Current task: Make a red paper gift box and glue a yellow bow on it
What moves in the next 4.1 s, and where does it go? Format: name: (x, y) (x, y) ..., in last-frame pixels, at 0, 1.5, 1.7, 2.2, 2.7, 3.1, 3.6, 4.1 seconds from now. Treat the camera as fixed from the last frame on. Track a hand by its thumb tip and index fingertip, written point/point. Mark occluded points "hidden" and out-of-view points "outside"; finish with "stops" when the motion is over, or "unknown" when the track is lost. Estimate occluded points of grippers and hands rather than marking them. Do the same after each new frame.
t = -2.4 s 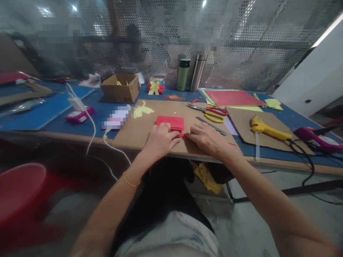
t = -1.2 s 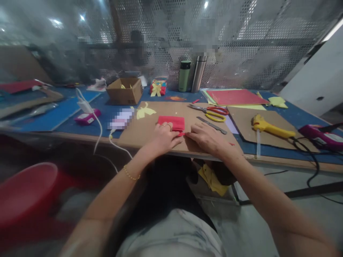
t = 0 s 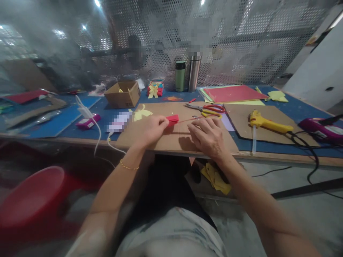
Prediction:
red paper box with strip handle: (171, 121) (179, 142) (180, 145) (177, 148) (177, 145) (178, 144) (178, 140) (175, 138)
left hand: (167, 123)/(167, 130) (183, 126)/(180, 130) (183, 128)/(179, 132) (174, 127)/(173, 133) (174, 127)/(175, 133) (176, 126)/(176, 132) (175, 122)/(174, 128) (174, 121)/(172, 125)
right hand: (192, 130)/(185, 132) (182, 117)/(188, 124) (188, 110)/(190, 115) (181, 135)/(173, 136) (177, 140)/(173, 141) (178, 140)/(175, 142) (173, 152)/(172, 142) (178, 150)/(170, 143)

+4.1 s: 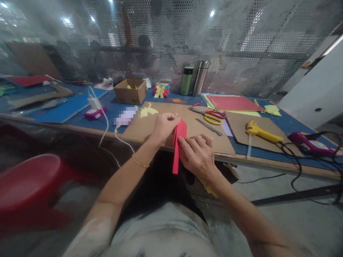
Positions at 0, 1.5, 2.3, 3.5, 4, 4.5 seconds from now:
red paper box with strip handle: (180, 136) (185, 143) (181, 146) (172, 140) (170, 141) (174, 139)
left hand: (179, 120)/(177, 124) (191, 132)/(201, 127) (187, 133)/(186, 136) (177, 134)/(178, 133) (177, 130)/(178, 130) (174, 130)/(172, 135)
right hand: (182, 146)/(175, 139) (192, 131)/(192, 133) (204, 125)/(202, 132) (195, 124)/(192, 121) (177, 147)/(174, 144) (212, 133)/(205, 129)

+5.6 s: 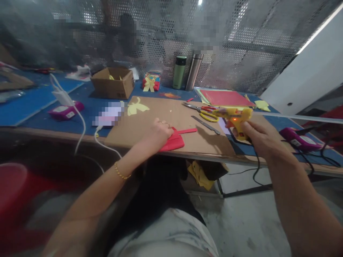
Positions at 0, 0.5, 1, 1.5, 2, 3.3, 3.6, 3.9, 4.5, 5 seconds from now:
yellow hot glue gun: (237, 119) (201, 130) (199, 131) (199, 130) (200, 130) (232, 117) (240, 123) (245, 127) (249, 129) (249, 129)
right hand: (238, 120)/(230, 131) (204, 132)/(203, 143) (202, 134)/(203, 143) (202, 132)/(201, 142) (203, 132)/(202, 142) (235, 120)/(228, 130) unknown

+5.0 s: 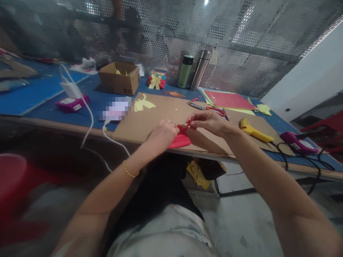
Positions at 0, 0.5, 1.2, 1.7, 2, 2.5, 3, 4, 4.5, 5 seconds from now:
red paper box with strip handle: (181, 139) (181, 139) (181, 140) (181, 140) (180, 140) (180, 140) (180, 140) (179, 140) (176, 139) (173, 137)
right hand: (188, 127)/(188, 125) (181, 127)/(187, 129) (179, 129)/(187, 130) (180, 130)/(186, 131) (181, 130)/(185, 131) (181, 130)/(185, 131) (182, 131)/(185, 131) (182, 127)/(183, 130) (182, 125)/(182, 128) (184, 125)/(181, 127)

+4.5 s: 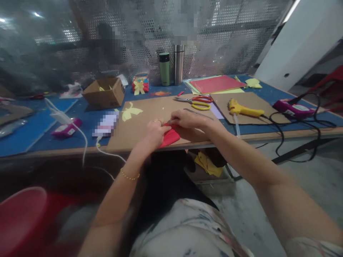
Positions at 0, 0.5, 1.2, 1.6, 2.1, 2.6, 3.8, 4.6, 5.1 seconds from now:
red paper box with strip handle: (170, 137) (167, 136) (163, 135) (162, 136) (162, 133) (162, 120) (162, 121) (172, 129) (169, 116)
left hand: (165, 130)/(170, 131) (165, 127)/(169, 130) (157, 123)/(162, 120) (160, 128)/(160, 123) (160, 124)/(162, 124) (155, 112)/(156, 102) (159, 119)/(158, 114) (176, 123)/(172, 122) (164, 103)/(168, 109)
right hand: (172, 123)/(173, 126) (173, 122)/(171, 125) (174, 124)/(171, 127) (172, 125)/(172, 128) (171, 122)/(170, 124) (174, 113)/(173, 115) (172, 114)/(172, 117) (172, 117)/(172, 121) (165, 105)/(169, 109)

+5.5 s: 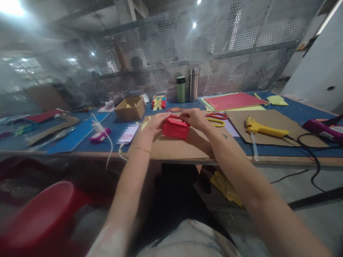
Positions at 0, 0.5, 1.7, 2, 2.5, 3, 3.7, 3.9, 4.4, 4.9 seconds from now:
red paper box with strip handle: (175, 128) (175, 130) (175, 131) (173, 132) (173, 131) (173, 131) (177, 117) (177, 118) (178, 119) (177, 121)
left hand: (174, 112)/(176, 115) (171, 114)/(171, 111) (173, 114)/(173, 116) (174, 119)/(169, 122) (171, 118)/(167, 119) (172, 116)/(168, 118) (178, 120)/(175, 116) (176, 121)/(175, 118) (176, 122)/(175, 121) (174, 125)/(176, 118)
right hand: (180, 118)/(178, 121) (175, 110)/(177, 117) (175, 121)/(178, 119) (172, 118)/(176, 119) (173, 115)/(178, 120) (171, 118)/(176, 121) (180, 110)/(184, 110) (179, 112)/(182, 104) (179, 113)/(178, 108) (177, 116)/(177, 116)

